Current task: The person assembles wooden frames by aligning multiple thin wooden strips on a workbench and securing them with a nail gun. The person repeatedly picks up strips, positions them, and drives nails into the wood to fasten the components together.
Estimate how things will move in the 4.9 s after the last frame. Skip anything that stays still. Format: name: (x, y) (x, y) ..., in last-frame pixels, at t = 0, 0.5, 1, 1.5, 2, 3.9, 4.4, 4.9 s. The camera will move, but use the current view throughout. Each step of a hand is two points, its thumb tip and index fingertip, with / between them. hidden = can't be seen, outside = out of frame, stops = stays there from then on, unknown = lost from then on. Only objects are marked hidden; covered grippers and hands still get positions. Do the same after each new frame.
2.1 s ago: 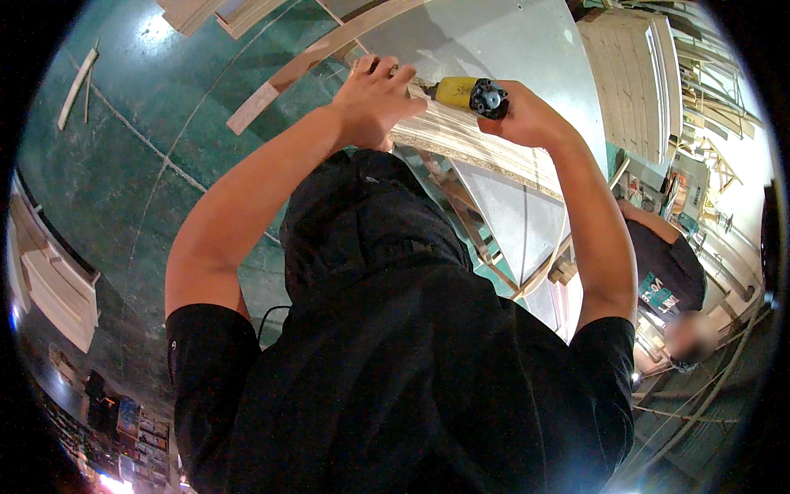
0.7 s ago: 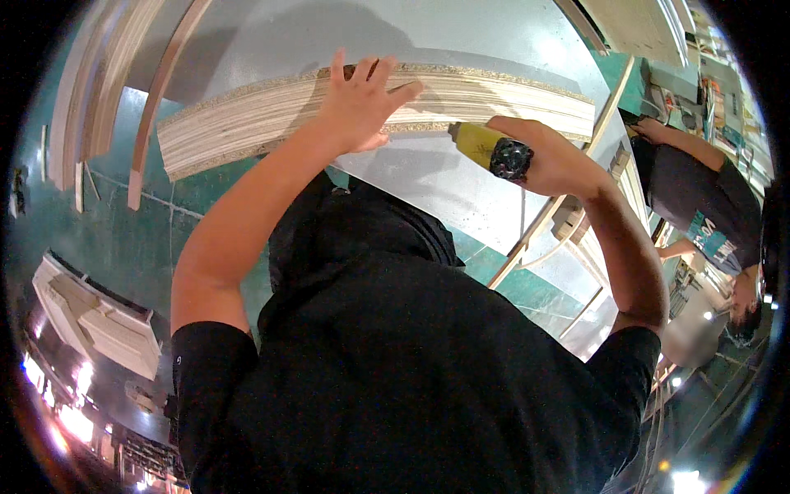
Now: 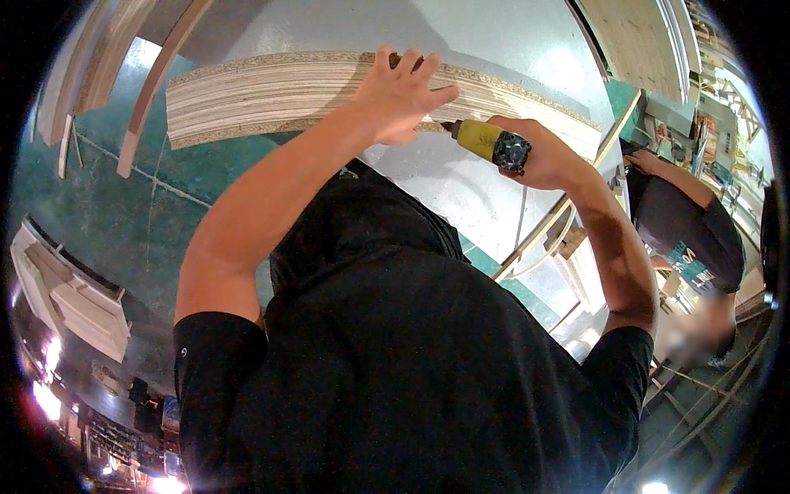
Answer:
yellow and black nail gun: (490, 143) (489, 144) (519, 103) (490, 85) (497, 88) (545, 247) (565, 233) (565, 224)
bundle of wooden strips with a white face: (383, 91) (385, 91) (386, 93) (380, 94) (379, 95) (460, 123) (449, 139) (462, 140)
left hand: (408, 121)/(454, 89) (411, 125)/(455, 90) (413, 126)/(456, 100) (413, 130)/(459, 104) (414, 133)/(460, 106) (495, 169)/(535, 140) (490, 183)/(531, 167) (494, 174)/(531, 157)
right hand: (502, 169)/(485, 133) (502, 169)/(485, 135) (529, 134)/(515, 92) (510, 114)/(488, 81) (517, 120)/(490, 75) (545, 263)/(551, 236) (565, 248)/(569, 226) (569, 240)/(569, 217)

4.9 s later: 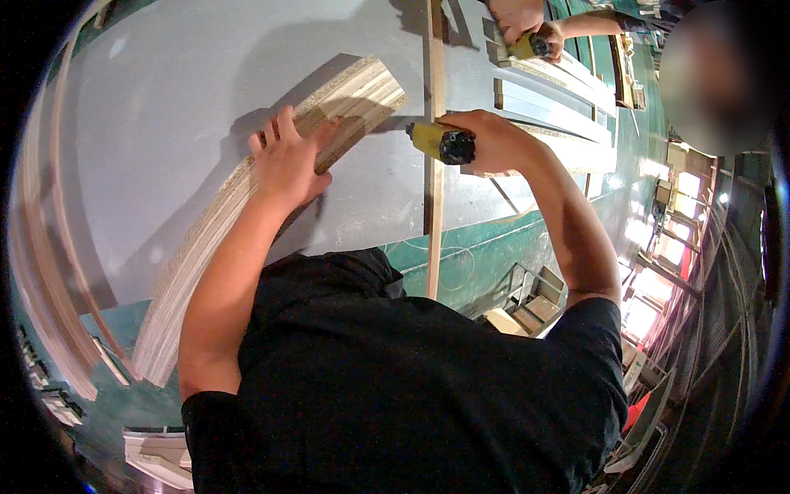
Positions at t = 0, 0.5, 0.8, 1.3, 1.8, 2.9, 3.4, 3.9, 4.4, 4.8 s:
yellow and black nail gun: (442, 142) (448, 127) (443, 123) (433, 127) (430, 118) (415, 105) (379, 242) (366, 204) (385, 212) (375, 212)
bundle of wooden strips with a white face: (249, 191) (248, 199) (253, 200) (252, 204) (247, 206) (237, 208) (241, 208) (243, 183) (246, 180) (237, 191)
left hand: (318, 173)/(333, 122) (328, 177)/(341, 130) (328, 183)/(344, 131) (333, 181)/(345, 130) (332, 177)/(347, 129) (332, 174)/(344, 128) (232, 269)/(218, 229) (214, 280)/(193, 234) (213, 301)/(204, 250) (184, 297)/(192, 273)
right hand: (464, 154)/(439, 129) (461, 134)/(439, 108) (457, 123)/(428, 103) (450, 127)/(417, 109) (448, 118)/(416, 105) (431, 128)/(412, 92) (382, 258)/(383, 230) (361, 224)/(367, 187) (345, 229)/(341, 189) (249, 254)/(210, 262)

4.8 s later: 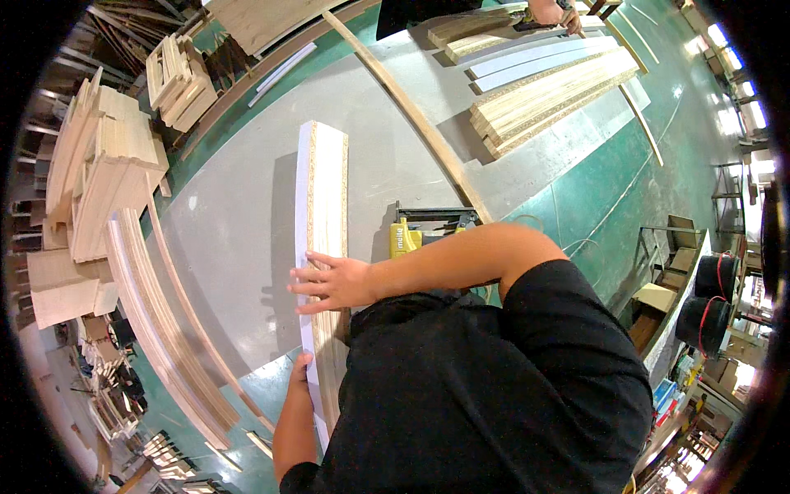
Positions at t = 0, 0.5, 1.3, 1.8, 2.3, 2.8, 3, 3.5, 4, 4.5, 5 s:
bundle of wooden strips with a white face: (323, 266) (322, 282) (323, 237) (317, 221) (300, 250) (297, 248) (300, 265) (299, 259) (297, 261) (296, 254) (284, 287)
left hand: (309, 360)/(317, 344) (302, 364)/(320, 352) (346, 373)/(305, 353) (331, 379)/(290, 356) (305, 388)/(268, 364) (280, 387)/(274, 385) (280, 394)/(278, 393) (279, 395)/(280, 393) (290, 402)/(292, 399) (286, 396)/(288, 396) (304, 390)/(265, 371)
right hand: (336, 303)/(304, 312) (337, 309)/(295, 322) (354, 223)/(302, 228) (350, 196)/(298, 198) (332, 216)/(282, 217) (344, 69)/(344, 54) (352, 70)/(356, 59) (344, 76)/(356, 69) (365, 73)/(374, 69) (368, 68)/(375, 58) (438, 237)/(427, 204)

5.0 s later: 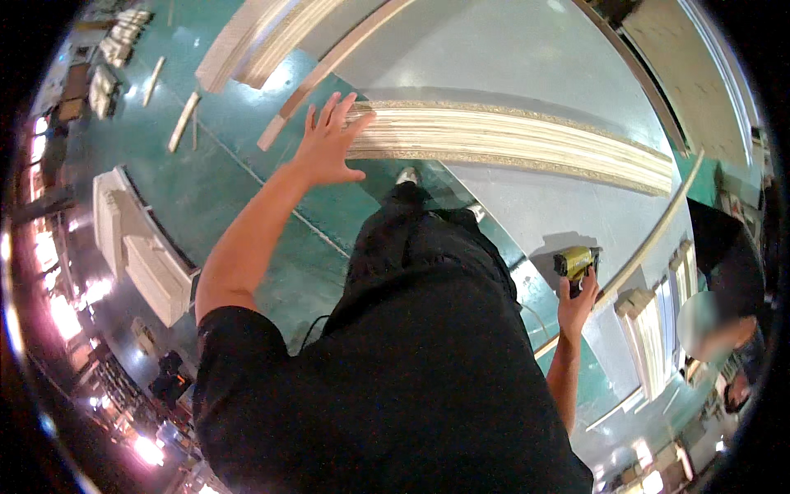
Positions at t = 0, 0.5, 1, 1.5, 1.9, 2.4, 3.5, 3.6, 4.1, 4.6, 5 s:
yellow and black nail gun: (576, 267) (583, 259) (411, 172) (398, 156) (394, 131) (396, 102) (546, 163) (555, 165) (577, 173) (570, 153) (571, 121)
bundle of wooden strips with a white face: (512, 136) (488, 137) (453, 132) (437, 126) (426, 125) (425, 138) (472, 134) (481, 135) (496, 143) (485, 140) (487, 140)
left hand: (357, 171)/(373, 115) (374, 157)/(393, 111) (379, 152)/(391, 109) (376, 147)/(390, 109) (378, 148)/(387, 109) (377, 155)/(385, 110) (460, 172)/(492, 116) (482, 172)/(516, 120) (520, 167)/(550, 135) (523, 164)/(546, 128) (521, 164)/(536, 135)
right hand: (565, 280)/(590, 266) (566, 265)/(584, 254) (451, 194)/(427, 161) (430, 174)/(418, 143) (428, 150)/(417, 127) (429, 126)/(418, 99) (565, 193)/(548, 151) (572, 192)/(557, 156) (589, 197)/(574, 161) (597, 191)/(578, 157) (591, 145)/(574, 121)

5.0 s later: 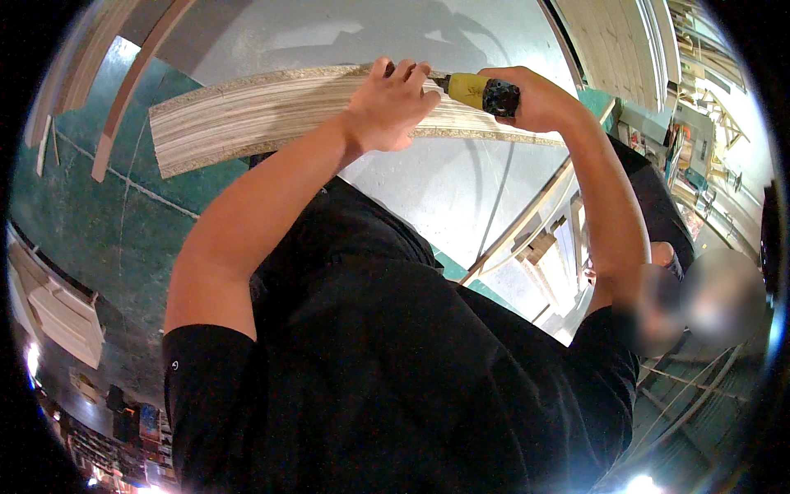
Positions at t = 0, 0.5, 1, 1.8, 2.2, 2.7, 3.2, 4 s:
yellow and black nail gun: (481, 93) (484, 96) (545, 145) (567, 196) (547, 201) (549, 195) (561, 174) (548, 179)
bundle of wooden strips with a white face: (364, 104) (369, 105) (389, 111) (421, 128) (413, 140) (408, 139) (400, 140) (392, 136)
left hand: (406, 130)/(429, 97) (408, 134)/(430, 102) (384, 141)/(414, 101) (453, 161)/(495, 131) (434, 172)/(482, 145) (435, 171)/(481, 144) (439, 172)/(483, 145) (441, 173)/(483, 143)
right hand: (500, 118)/(483, 87) (501, 121)/(477, 78) (550, 172)/(545, 137) (572, 211)/(564, 182) (552, 209)/(546, 184) (549, 200)/(546, 188) (562, 183)/(557, 167) (546, 192)/(546, 167)

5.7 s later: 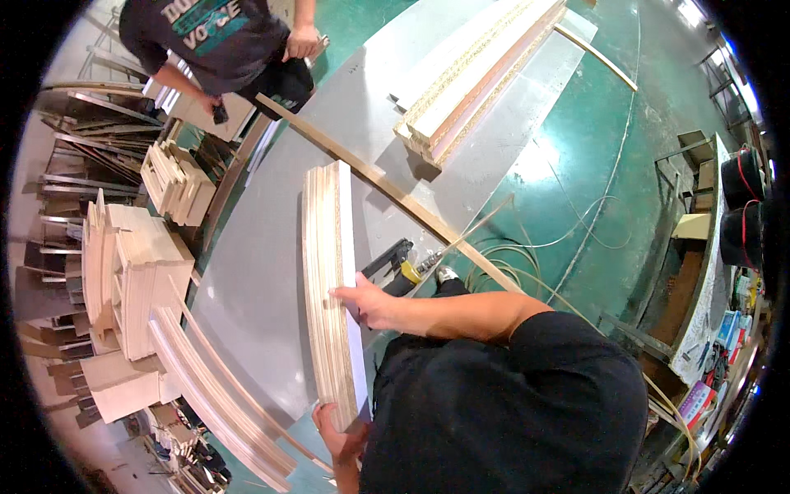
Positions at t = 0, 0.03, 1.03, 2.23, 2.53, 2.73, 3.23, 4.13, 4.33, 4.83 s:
bundle of wooden strips with a white face: (334, 294) (332, 291) (368, 206) (567, 164) (567, 171) (563, 163) (544, 131) (462, 11) (468, 26) (481, 45)
bundle of wooden strips with a brown face: hidden hidden (326, 193) (473, 29) (479, 29) (484, 30) (494, 34) (494, 34) hidden hidden
left hand: (366, 423)/(333, 406) (368, 422)/(335, 406) (311, 326)/(323, 324) (457, 37)/(437, 50) (469, 31)/(446, 36) (476, 38)/(450, 44) (485, 176)/(479, 125) (445, 41)/(439, 15) (452, 46)/(447, 23) (477, 45)/(463, 41)
right hand: (332, 295)/(334, 282) (330, 294)/(332, 278) (350, 262)/(349, 233) (578, 153)/(577, 152) (577, 161)/(574, 160) (573, 152)/(571, 151) (557, 116)/(554, 118) (495, 161)/(496, 154) (506, 178)/(506, 172) (491, 190)/(491, 187)

